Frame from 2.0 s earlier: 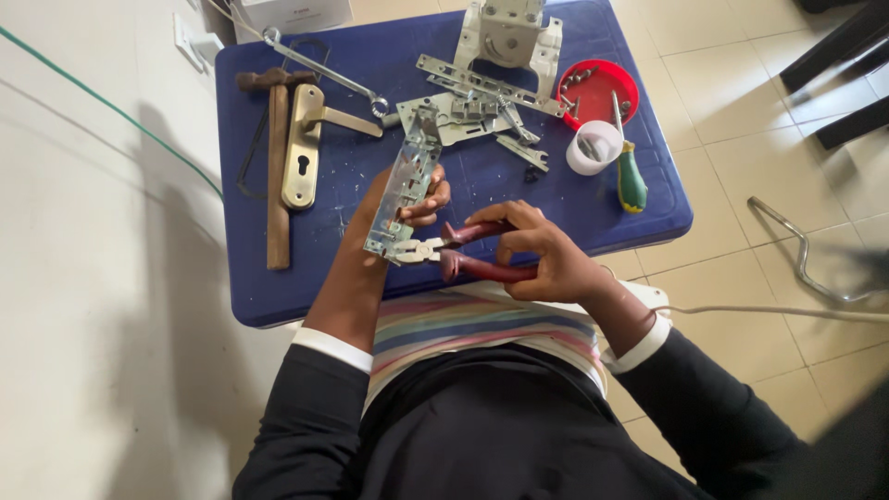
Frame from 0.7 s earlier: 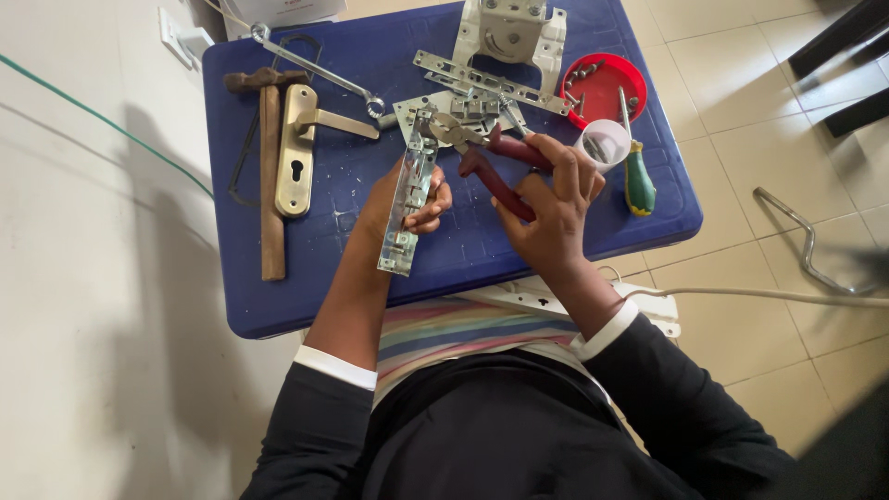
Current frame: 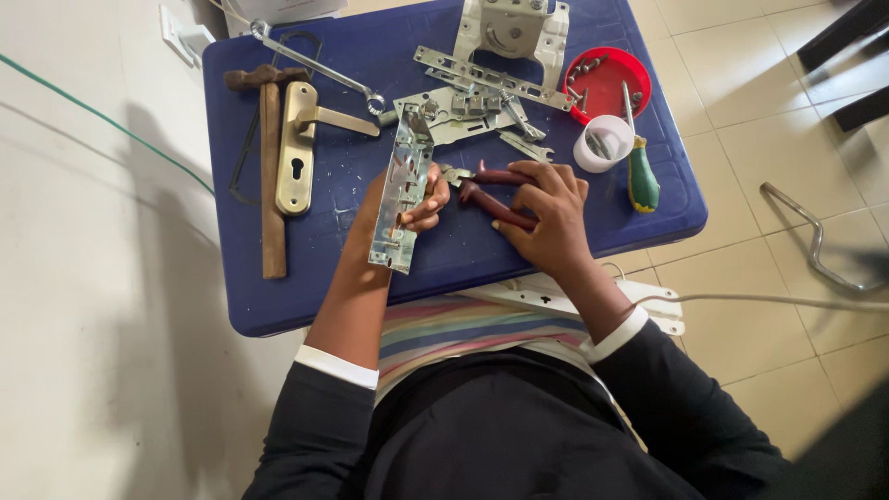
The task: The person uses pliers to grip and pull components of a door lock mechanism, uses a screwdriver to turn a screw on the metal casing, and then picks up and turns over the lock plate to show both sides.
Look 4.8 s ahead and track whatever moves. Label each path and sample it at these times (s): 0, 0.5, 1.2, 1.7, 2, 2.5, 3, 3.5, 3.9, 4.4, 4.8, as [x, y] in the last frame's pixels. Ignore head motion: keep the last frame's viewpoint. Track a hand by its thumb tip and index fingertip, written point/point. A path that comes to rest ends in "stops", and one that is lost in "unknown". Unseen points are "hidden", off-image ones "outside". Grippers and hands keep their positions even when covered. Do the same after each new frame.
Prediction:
silver metal lock casing: [403, 192] [420, 188] [478, 171] [484, 172] [424, 131] [427, 123] [452, 132] [441, 145] stops
green and yellow screwdriver: [639, 151] [639, 151] [639, 151] [639, 151] [639, 151] [639, 151] [681, 141] [461, 216] [455, 222] stops
left hand: [410, 160]/[431, 181] [365, 156]/[413, 166] [370, 154]/[408, 137] [428, 185]/[420, 150] [377, 168]/[357, 137] [378, 163]/[354, 133] [402, 169]/[385, 134] [397, 179]/[377, 140] [402, 183]/[383, 144] stops
right hand: [498, 229]/[519, 217] [468, 275]/[474, 203] [532, 173]/[534, 162] [531, 158]/[530, 132] [572, 138]/[576, 119] [629, 184]/[666, 133] [661, 170]/[691, 133] [473, 238]/[470, 193] [470, 246]/[467, 201] stops

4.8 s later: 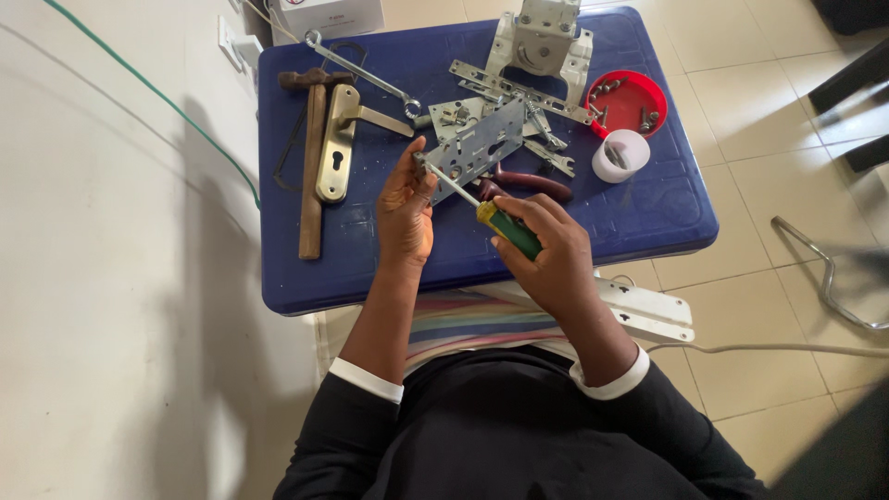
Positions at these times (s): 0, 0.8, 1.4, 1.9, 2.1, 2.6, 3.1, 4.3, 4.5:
silver metal lock casing: [474, 149] [478, 153] [474, 150] [475, 149] [476, 149] [467, 151] [465, 143] [443, 218] [423, 224]
green and yellow screwdriver: [489, 212] [486, 228] [481, 222] [477, 224] [476, 220] [469, 221] [469, 230] [667, 157] [671, 162]
left hand: [436, 178]/[422, 146] [442, 180]/[429, 152] [437, 179]/[423, 153] [438, 177]/[423, 151] [439, 176]/[422, 150] [433, 171]/[418, 146] [429, 169]/[408, 140] [414, 163]/[429, 144] [413, 169]/[433, 145]
right hand: [496, 241]/[500, 199] [484, 257]/[497, 217] [484, 253]/[494, 214] [483, 266]/[493, 208] [491, 248]/[490, 211] [479, 243]/[485, 213] [486, 258]/[487, 219] [638, 183]/[675, 149] [647, 181]/[688, 149]

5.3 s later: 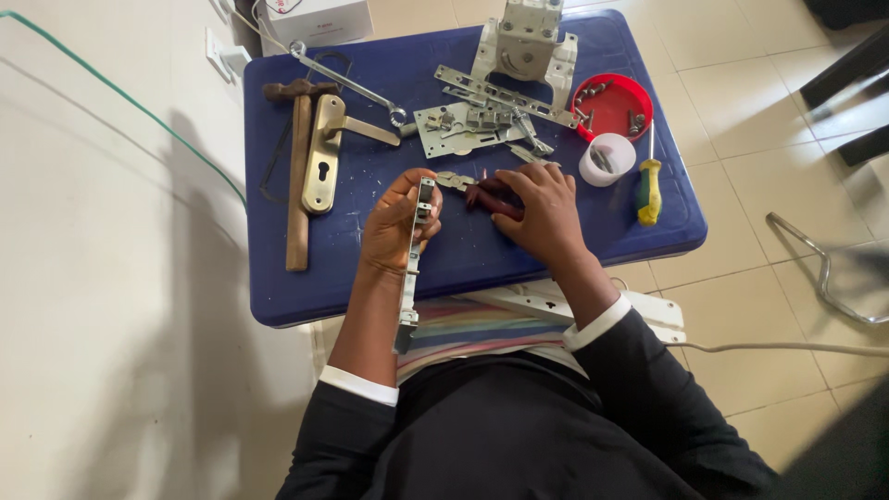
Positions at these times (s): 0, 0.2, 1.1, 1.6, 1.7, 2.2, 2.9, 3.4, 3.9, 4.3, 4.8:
silver metal lock casing: [413, 264] [383, 259] [353, 237] [354, 229] [350, 222] [380, 231] [390, 235] [393, 235] [407, 238] [398, 240] [412, 239]
red-handled pliers: [489, 193] [496, 194] [503, 175] [488, 197] [482, 205] [468, 222] [468, 224] [467, 224] [469, 225] [465, 230] [465, 232]
left hand: [412, 189]/[431, 178] [392, 200]/[418, 175] [376, 193]/[399, 174] [379, 187]/[405, 165] [374, 185]/[406, 167] [415, 200]/[428, 185] [425, 207]/[433, 192] [417, 207]/[442, 186] [421, 201]/[447, 181] [424, 195]/[448, 177] [430, 210]/[453, 191]
right hand: [499, 221]/[501, 175] [500, 220]/[508, 178] [506, 222]/[503, 181] [514, 247]/[500, 236] [506, 250]/[482, 230] [497, 251]/[475, 244] [498, 240]/[476, 240] [492, 240]/[479, 247] [514, 220]/[496, 238] [494, 234]/[478, 248] [490, 235]/[486, 254]

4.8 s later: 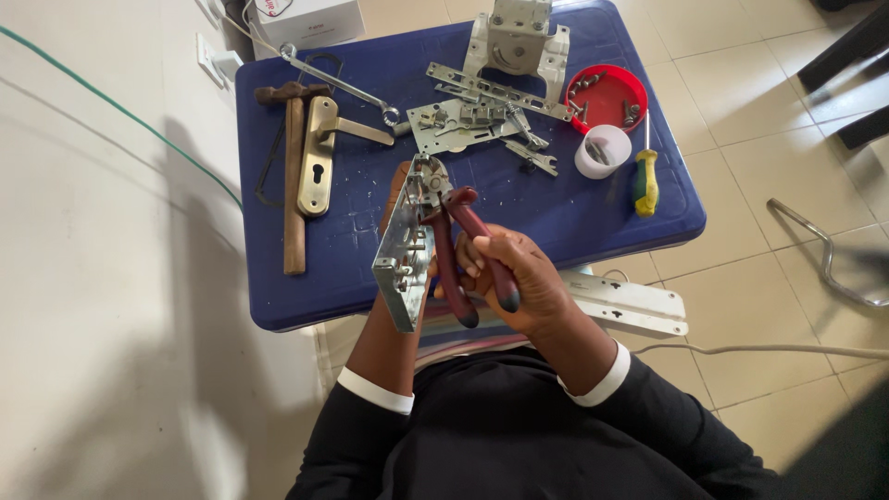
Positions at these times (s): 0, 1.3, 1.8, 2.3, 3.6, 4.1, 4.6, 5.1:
silver metal lock casing: [404, 243] [408, 248] [382, 220] [387, 221] [404, 234] [410, 233] [417, 237] [419, 237]
left hand: [421, 213]/[443, 193] [429, 227]/[451, 214] [432, 193]/[450, 187] [434, 193]/[449, 186] [416, 210]/[456, 193] [419, 214]/[454, 195] [424, 215]/[457, 199] [427, 212]/[458, 199]
right hand: [481, 236]/[478, 255] [471, 261]/[449, 256] [486, 247]/[477, 256] [482, 247]/[465, 247] [486, 244]/[482, 254] [487, 245]/[482, 256] [482, 244]/[482, 256] [479, 249]/[462, 243]

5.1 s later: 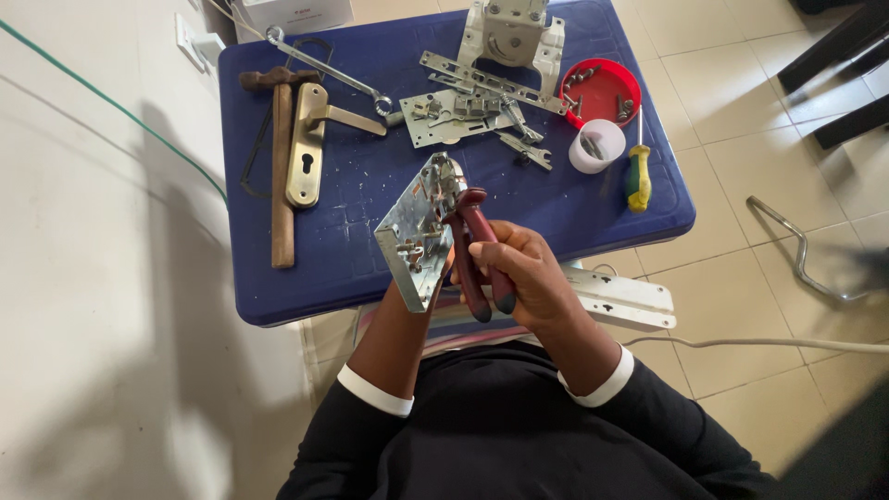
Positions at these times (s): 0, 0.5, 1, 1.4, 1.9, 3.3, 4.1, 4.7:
silver metal lock casing: [415, 232] [387, 234] [383, 229] [385, 234] [393, 245] [440, 259] [452, 255] [468, 243]
red-handled pliers: [469, 232] [475, 234] [492, 239] [498, 239] [497, 239] [506, 211] [498, 216] [489, 216]
left hand: [424, 207]/[456, 193] [422, 191]/[449, 182] [430, 192]/[450, 188] [431, 192]/[462, 189] [405, 206]/[437, 196] [411, 148]/[421, 187] [405, 149]/[419, 180] [404, 151]/[426, 172]
right hand: [479, 245]/[460, 239] [489, 248]/[468, 244] [506, 257]/[491, 254] [519, 251]/[517, 260] [516, 265]/[498, 248] [528, 265]/[516, 222] [514, 277]/[508, 236] [487, 271]/[505, 235]

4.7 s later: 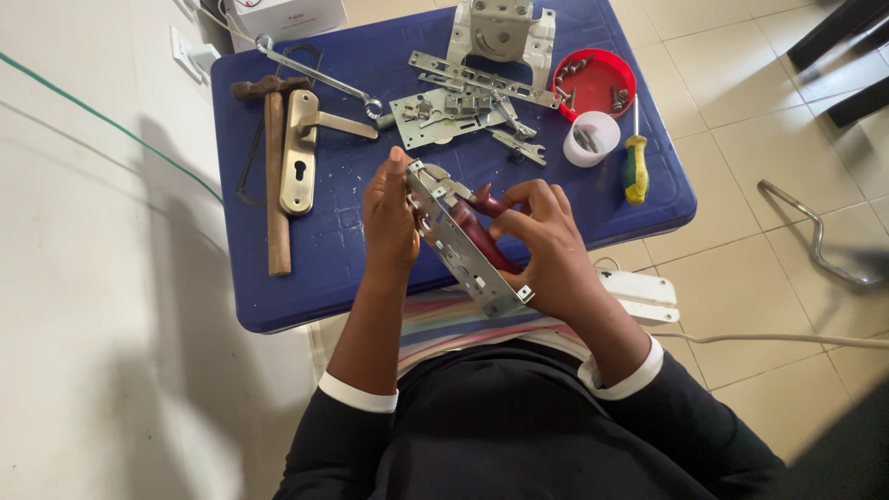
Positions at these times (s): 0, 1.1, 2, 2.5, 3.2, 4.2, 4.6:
silver metal lock casing: [461, 243] [447, 262] [448, 255] [458, 251] [460, 260] [392, 224] [392, 226]
red-handled pliers: [479, 215] [491, 229] [497, 217] [498, 214] [522, 214] [422, 79] [380, 51]
left hand: [393, 154]/[417, 173] [406, 170]/[417, 197] [411, 164]/[419, 185] [413, 163]/[424, 189] [430, 169]/[429, 202] [343, 139]/[355, 165] [348, 137]/[351, 167]
right hand: [480, 270]/[496, 234] [511, 280]/[515, 248] [514, 266]/[521, 233] [519, 264]/[523, 232] [542, 249]/[537, 227] [431, 125]/[445, 105] [390, 78]/[394, 64]

